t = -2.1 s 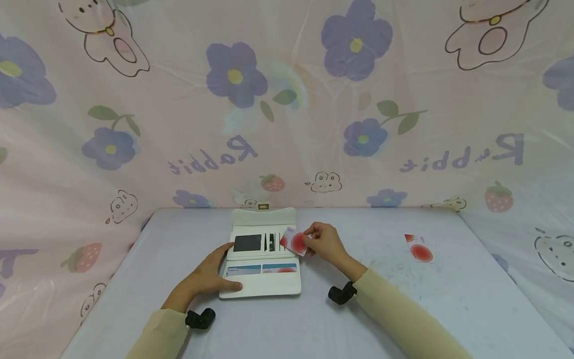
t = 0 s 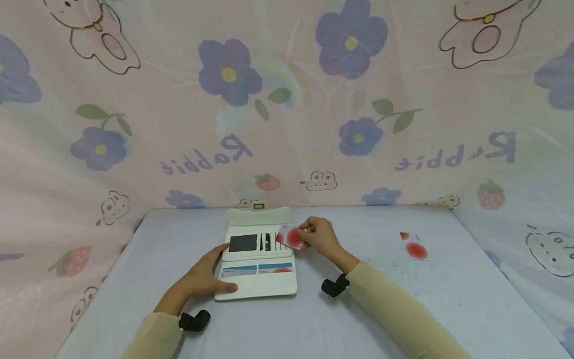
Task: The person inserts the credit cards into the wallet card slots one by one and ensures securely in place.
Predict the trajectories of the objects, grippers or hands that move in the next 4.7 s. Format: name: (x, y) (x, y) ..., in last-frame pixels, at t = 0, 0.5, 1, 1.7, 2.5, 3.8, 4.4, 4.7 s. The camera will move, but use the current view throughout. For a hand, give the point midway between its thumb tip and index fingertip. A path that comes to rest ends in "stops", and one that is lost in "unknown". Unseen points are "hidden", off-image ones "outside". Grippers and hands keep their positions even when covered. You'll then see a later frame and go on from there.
right hand: (301, 234) (299, 239) (296, 242) (294, 236) (302, 241) (301, 243) (296, 242) (292, 242)

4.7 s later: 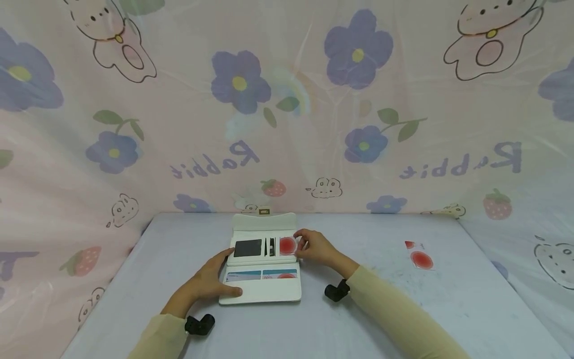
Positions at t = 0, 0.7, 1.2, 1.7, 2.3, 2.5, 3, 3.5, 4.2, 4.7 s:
right hand: (296, 248) (291, 247) (288, 247) (286, 248) (285, 249) (285, 248) (290, 245) (300, 243) (326, 242) (354, 240)

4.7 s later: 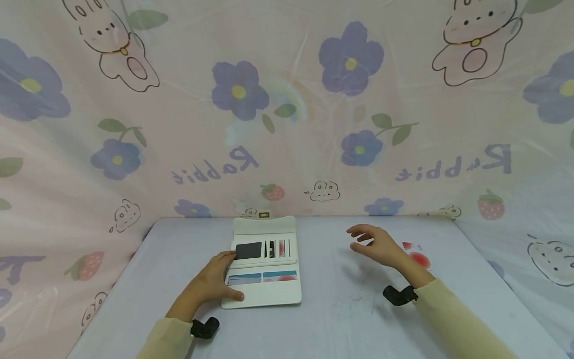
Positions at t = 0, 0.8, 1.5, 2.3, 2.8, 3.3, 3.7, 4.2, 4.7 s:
right hand: (352, 241) (392, 241) (411, 250) (413, 258) (414, 257) (414, 256) (414, 256) (423, 246) (425, 243)

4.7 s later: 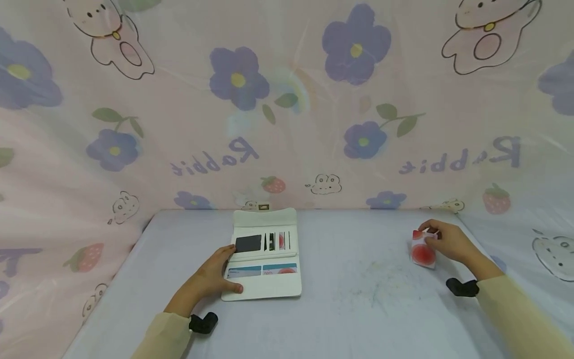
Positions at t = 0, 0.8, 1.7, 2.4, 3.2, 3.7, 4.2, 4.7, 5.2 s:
white card with red circle: (424, 249) (407, 247) (366, 241) (353, 240) (328, 237) (315, 236) (306, 236) stops
right hand: (428, 238) (410, 234) (381, 232) (367, 233) (341, 233) (327, 232) (318, 233) stops

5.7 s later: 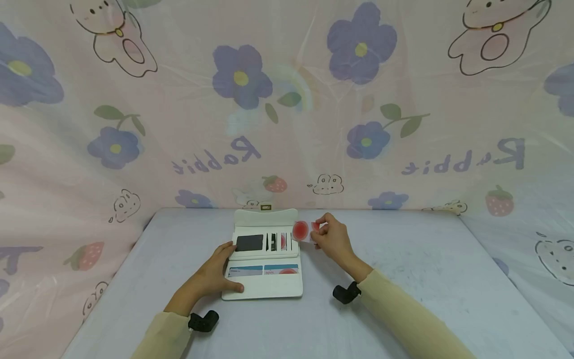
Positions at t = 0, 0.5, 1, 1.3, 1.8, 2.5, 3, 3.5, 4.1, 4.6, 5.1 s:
white card with red circle: (306, 232) (307, 235) (304, 243) (304, 242) (303, 242) (303, 242) (302, 242) (301, 241) (300, 241) stops
right hand: (316, 230) (317, 233) (315, 242) (314, 242) (313, 241) (318, 242) (318, 244) (315, 244) (315, 242) (311, 242) (306, 242)

